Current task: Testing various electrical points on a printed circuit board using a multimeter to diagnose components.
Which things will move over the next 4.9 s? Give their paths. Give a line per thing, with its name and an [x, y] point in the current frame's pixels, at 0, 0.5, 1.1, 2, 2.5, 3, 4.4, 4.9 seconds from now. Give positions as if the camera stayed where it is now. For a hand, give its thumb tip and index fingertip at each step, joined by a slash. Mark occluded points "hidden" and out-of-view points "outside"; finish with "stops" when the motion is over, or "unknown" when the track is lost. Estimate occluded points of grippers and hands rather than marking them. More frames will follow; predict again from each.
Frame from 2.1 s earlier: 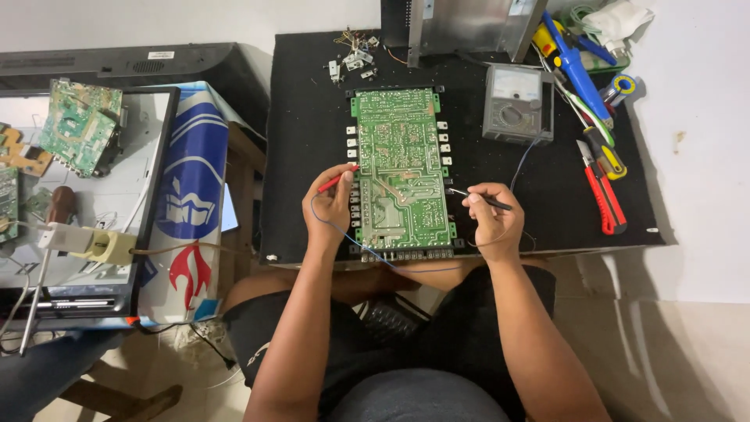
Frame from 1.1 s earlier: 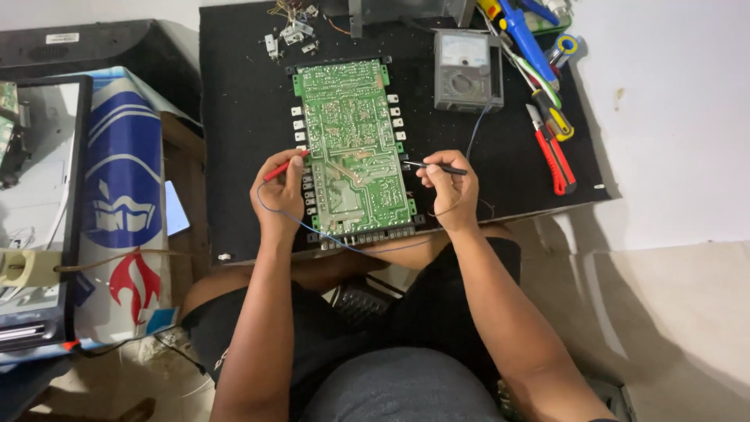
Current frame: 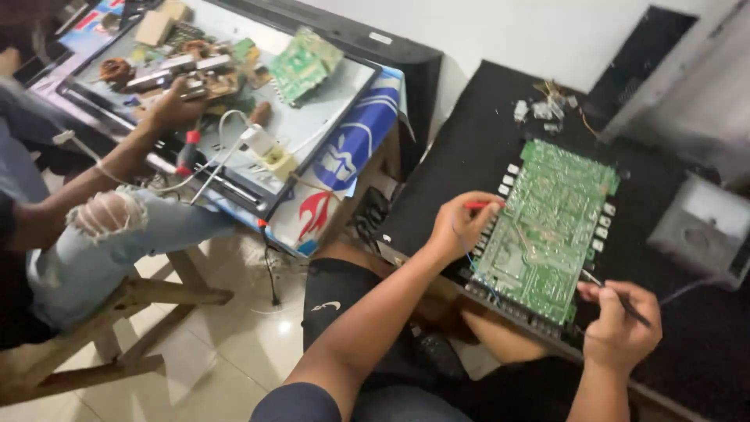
right hand: [608, 290]/[608, 287] [607, 291]/[607, 287] [607, 292]/[606, 287] [605, 293]/[606, 289] [593, 289]/[601, 285] [602, 287]/[600, 285] stops

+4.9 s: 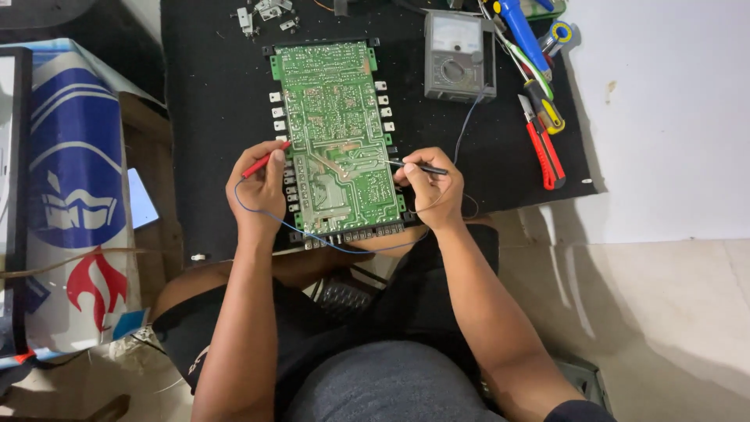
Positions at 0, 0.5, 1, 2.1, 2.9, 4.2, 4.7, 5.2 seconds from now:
black test probe: [423, 168] [424, 169] [424, 172] [425, 175] [412, 100] [410, 103] stops
right hand: [407, 164]/[404, 163] [407, 165]/[405, 163] [407, 168]/[406, 164] [410, 172]/[407, 169] [399, 99]/[397, 93] [396, 101]/[394, 95] [398, 104]/[394, 99] [396, 107]/[392, 102]

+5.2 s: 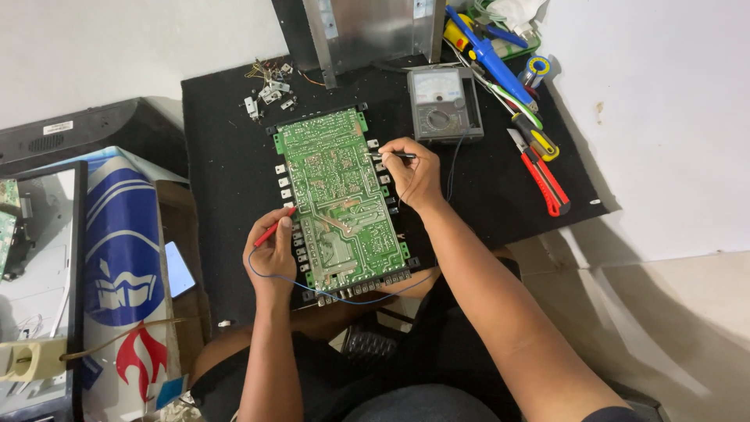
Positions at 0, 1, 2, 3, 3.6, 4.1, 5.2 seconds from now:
red test probe: [274, 227] [275, 228] [275, 227] [274, 228] [274, 227] [352, 211] [355, 206]
left hand: [288, 216]/[288, 212] [289, 216]/[288, 212] [288, 216]/[288, 211] [290, 215]/[288, 211] [289, 216]/[288, 212] [367, 206]/[367, 196] [368, 201]/[367, 195]

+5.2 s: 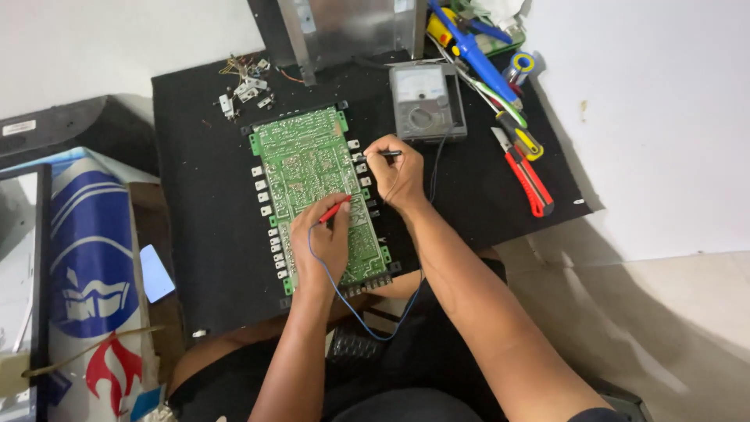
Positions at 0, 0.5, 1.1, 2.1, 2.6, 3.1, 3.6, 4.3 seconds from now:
black test probe: [384, 152] [385, 154] [385, 152] [406, 179] [418, 193] [406, 209] [399, 208] [393, 206]
gray analog multimeter: [427, 102] [427, 102] [427, 102] [419, 103] [423, 126] stops
right hand: [372, 157]/[367, 156] [371, 156]/[366, 156] [372, 152]/[367, 148] [400, 133]/[411, 111] [413, 185]/[400, 183] [390, 207]/[389, 203] [387, 205]/[382, 200] [380, 203]/[376, 197]

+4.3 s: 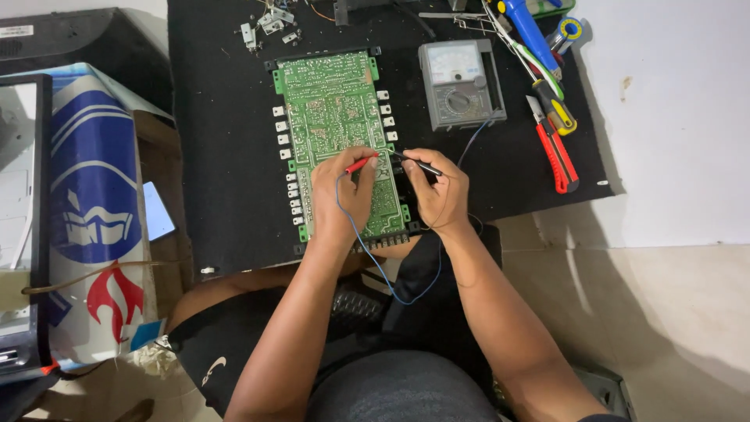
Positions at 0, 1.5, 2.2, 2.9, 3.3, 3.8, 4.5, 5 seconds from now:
right hand: [407, 160]/[403, 153] [403, 162]/[400, 156] [405, 161]/[401, 154] [417, 169]/[413, 165] [413, 167]/[407, 164] stops

